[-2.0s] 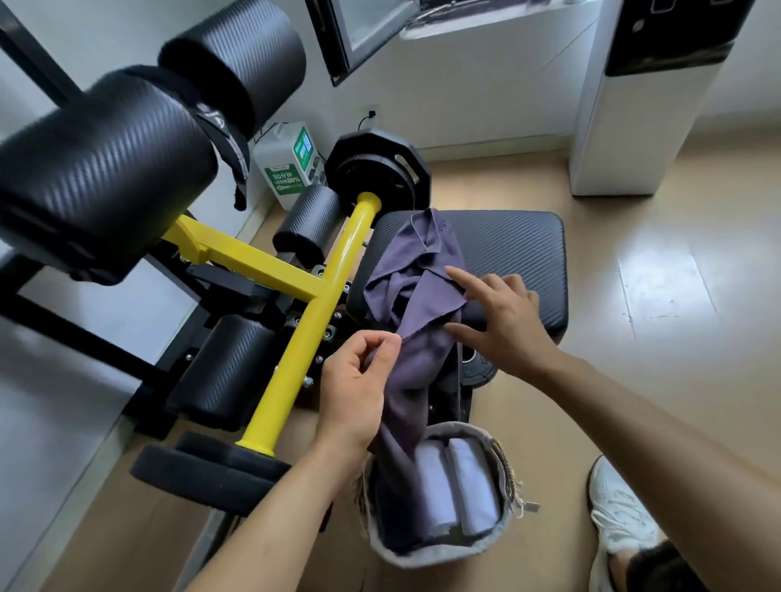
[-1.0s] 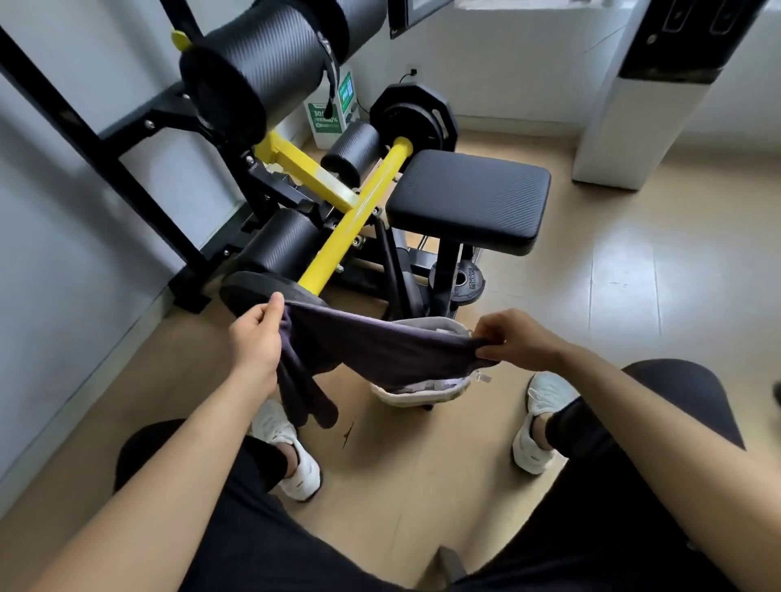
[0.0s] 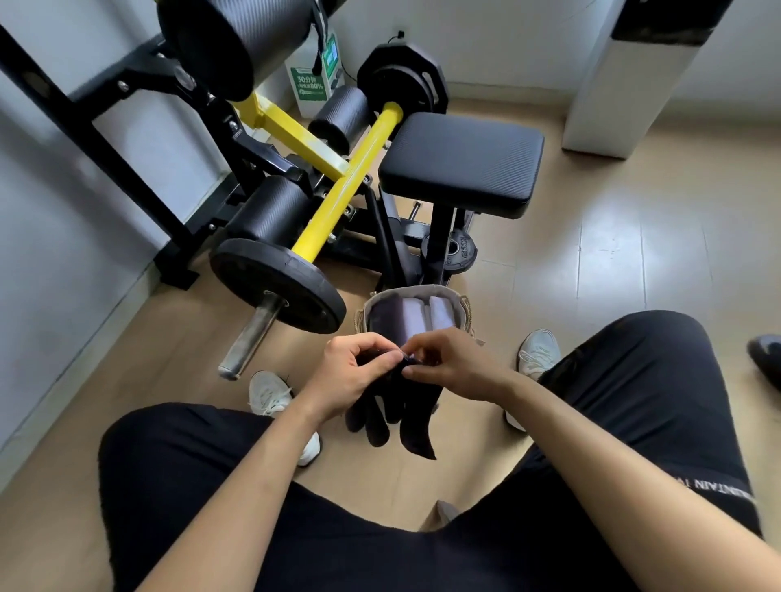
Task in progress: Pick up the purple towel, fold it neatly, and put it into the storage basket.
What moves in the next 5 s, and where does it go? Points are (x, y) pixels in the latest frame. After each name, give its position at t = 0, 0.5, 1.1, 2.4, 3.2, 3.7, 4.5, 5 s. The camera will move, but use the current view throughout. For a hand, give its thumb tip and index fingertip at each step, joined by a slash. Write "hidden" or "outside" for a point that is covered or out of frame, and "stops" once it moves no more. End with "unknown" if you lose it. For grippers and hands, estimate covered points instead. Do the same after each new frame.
purple towel: (397, 400) (408, 369) (436, 328) (416, 392) (381, 357) (362, 352) (404, 348) (395, 339)
left hand: (396, 355)/(398, 357) (363, 358)/(362, 361) (345, 350)/(347, 348) (408, 349)/(413, 339) (327, 310)/(334, 307) (261, 303)/(266, 301) (304, 327)/(309, 328) (302, 317)/(307, 316)
right hand: (403, 370)/(398, 362) (455, 311)/(454, 315) (506, 286)/(501, 283) (416, 341)/(423, 347) (440, 382)/(439, 379) (465, 350)/(459, 353) (496, 308)/(488, 307) (495, 294)/(496, 293)

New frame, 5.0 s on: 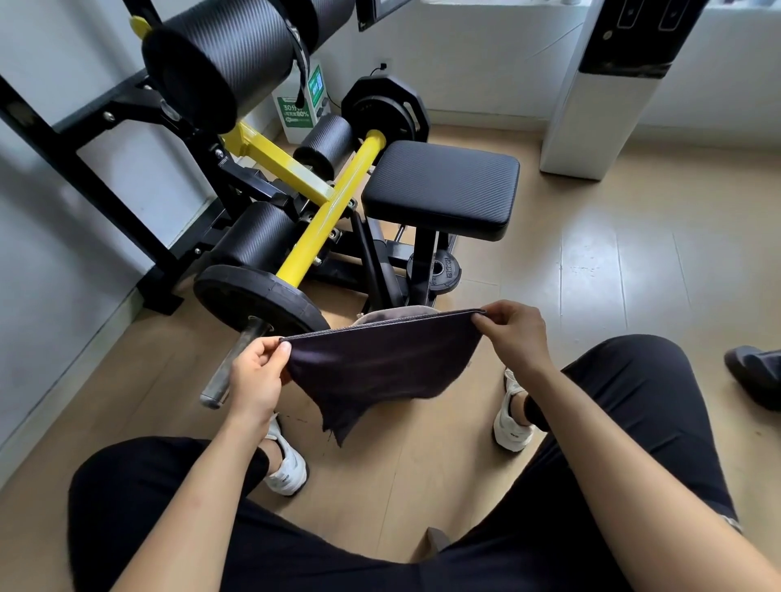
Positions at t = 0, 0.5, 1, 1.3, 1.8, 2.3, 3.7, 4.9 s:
purple towel: (378, 364) (392, 378) (390, 388) (387, 388) (373, 387) (393, 375) (332, 354) (384, 380)
left hand: (284, 344)/(290, 343) (328, 350)/(332, 351) (376, 367)/(377, 356) (373, 366)/(367, 356) (340, 358)/(342, 348) (363, 381)/(360, 349) (228, 312)/(239, 318) (375, 362)/(374, 358)
right hand: (475, 316)/(476, 316) (441, 332)/(438, 336) (392, 362)/(386, 357) (404, 375)/(374, 359) (416, 345)/(415, 335) (402, 354)/(403, 349) (430, 376)/(435, 376) (392, 355)/(389, 346)

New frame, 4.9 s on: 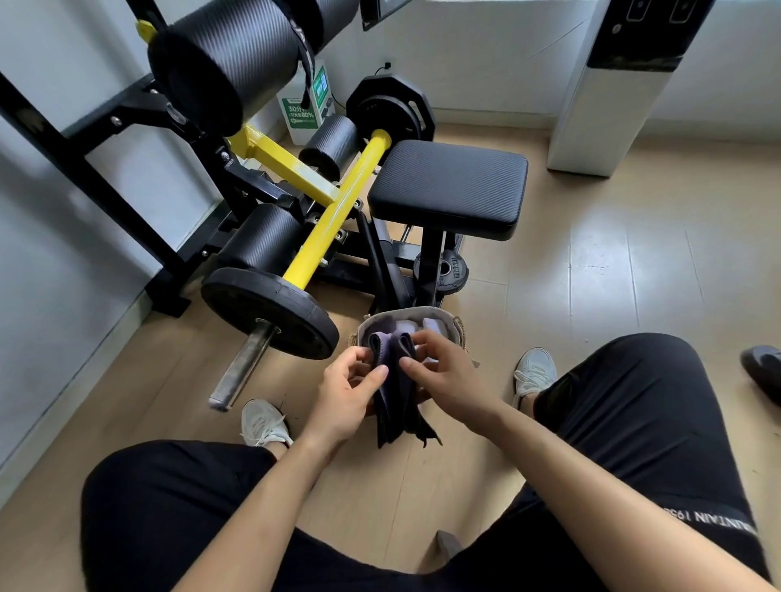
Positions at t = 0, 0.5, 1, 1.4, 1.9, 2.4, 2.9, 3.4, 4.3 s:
purple towel: (394, 385) (379, 378) (377, 372) (380, 367) (381, 374) (384, 386) (390, 394) (403, 345) (413, 343)
left hand: (385, 366)/(383, 361) (372, 361)/(364, 352) (332, 348)/(330, 336) (352, 376)/(339, 335) (386, 382)/(367, 336) (380, 392)/(368, 346) (390, 413)/(387, 353) (407, 361)/(393, 319) (410, 363)/(403, 331)
right hand: (401, 359)/(399, 349) (410, 366)/(393, 350) (414, 354)/(409, 350) (412, 364)/(415, 309) (395, 385)/(390, 358) (389, 401)/(393, 335) (391, 408)/(392, 347) (414, 360)/(409, 315) (423, 353)/(416, 320)

